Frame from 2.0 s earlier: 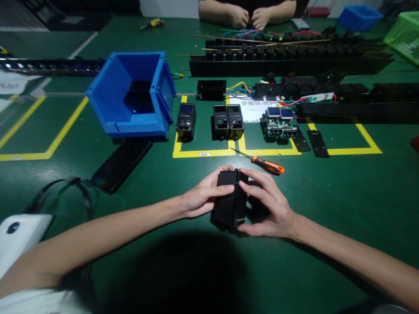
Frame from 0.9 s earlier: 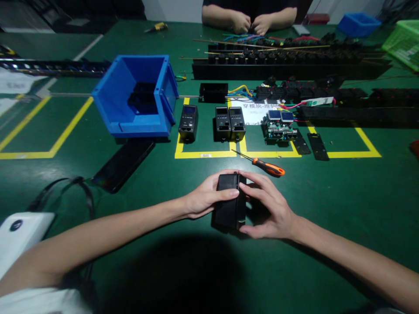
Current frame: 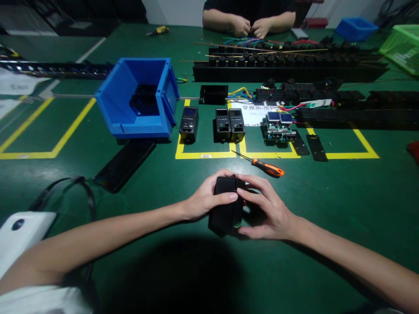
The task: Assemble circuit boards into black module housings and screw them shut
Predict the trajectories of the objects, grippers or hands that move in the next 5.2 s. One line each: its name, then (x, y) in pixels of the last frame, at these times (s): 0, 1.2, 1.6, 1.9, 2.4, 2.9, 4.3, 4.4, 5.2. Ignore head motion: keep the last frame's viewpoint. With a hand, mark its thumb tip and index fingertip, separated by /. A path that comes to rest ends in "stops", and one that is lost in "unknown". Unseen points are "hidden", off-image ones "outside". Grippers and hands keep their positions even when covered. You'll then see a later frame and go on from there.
black module housing: (227, 205) (217, 192) (217, 191) (217, 191) (218, 192) (218, 191) (210, 202) stops
orange and black screwdriver: (259, 165) (259, 164) (272, 171) (269, 177) (268, 179) (267, 176) (263, 191) stops
left hand: (240, 195)/(238, 181) (230, 179)/(229, 168) (226, 171)/(228, 165) (227, 173)/(228, 166) (228, 175)/(228, 167) (228, 174)/(228, 167) (220, 176)/(229, 181) (220, 175)/(229, 180) (224, 177)/(231, 181)
right hand: (241, 231)/(238, 191) (263, 175)/(261, 162) (278, 174)/(277, 169) (274, 180)/(276, 179) (274, 181)/(274, 180) (275, 179)/(277, 174) (266, 199)/(266, 195) stops

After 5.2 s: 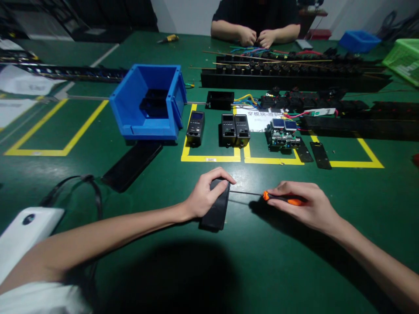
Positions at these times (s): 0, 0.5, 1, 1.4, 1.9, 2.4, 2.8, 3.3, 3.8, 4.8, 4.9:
black module housing: (215, 205) (216, 204) (215, 200) (208, 182) stops
orange and black screwdriver: (269, 196) (268, 197) (266, 193) (254, 172) stops
left hand: (229, 181)/(235, 185) (230, 180)/(236, 182) (228, 177)/(233, 178) (216, 160)/(223, 162) (218, 158)/(223, 161) unknown
right hand: (269, 205)/(270, 201) (267, 207)/(265, 205) (261, 199)/(264, 200) (250, 182)/(251, 170) (254, 175)/(250, 171) (250, 178)/(252, 176) (249, 178)/(250, 171) (255, 175)/(249, 171) (251, 180)/(250, 176) (251, 178)/(256, 175) (251, 178)/(255, 175)

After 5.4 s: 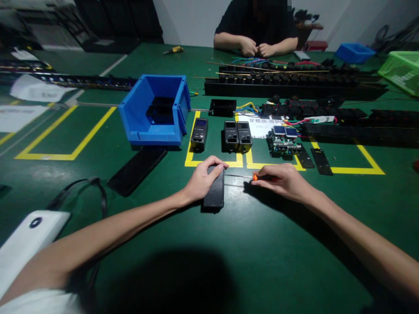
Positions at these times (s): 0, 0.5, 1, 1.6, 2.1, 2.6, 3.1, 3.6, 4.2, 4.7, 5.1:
right hand: (255, 186)/(256, 182) (253, 185)/(254, 182) (259, 182)/(254, 178) (255, 184)/(256, 184) (257, 184)/(257, 180) (256, 186)/(257, 184) (251, 184)/(258, 186) (259, 182)/(259, 183) (254, 185)/(256, 183) (257, 184)/(257, 179) (262, 181)/(258, 181)

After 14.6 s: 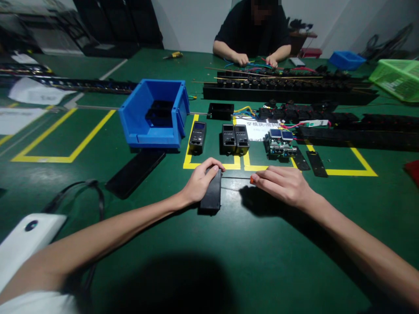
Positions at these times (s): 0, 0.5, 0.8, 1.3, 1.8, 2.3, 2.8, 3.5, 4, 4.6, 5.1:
right hand: (259, 185)/(254, 184) (253, 187)/(255, 185) (250, 186)/(254, 185) (258, 184)/(255, 185) (255, 185)/(255, 184) (250, 185)/(256, 184) (258, 185)/(255, 185) (248, 187)/(255, 187) (258, 185)/(257, 189) (252, 188)/(254, 185) (255, 185)/(255, 183)

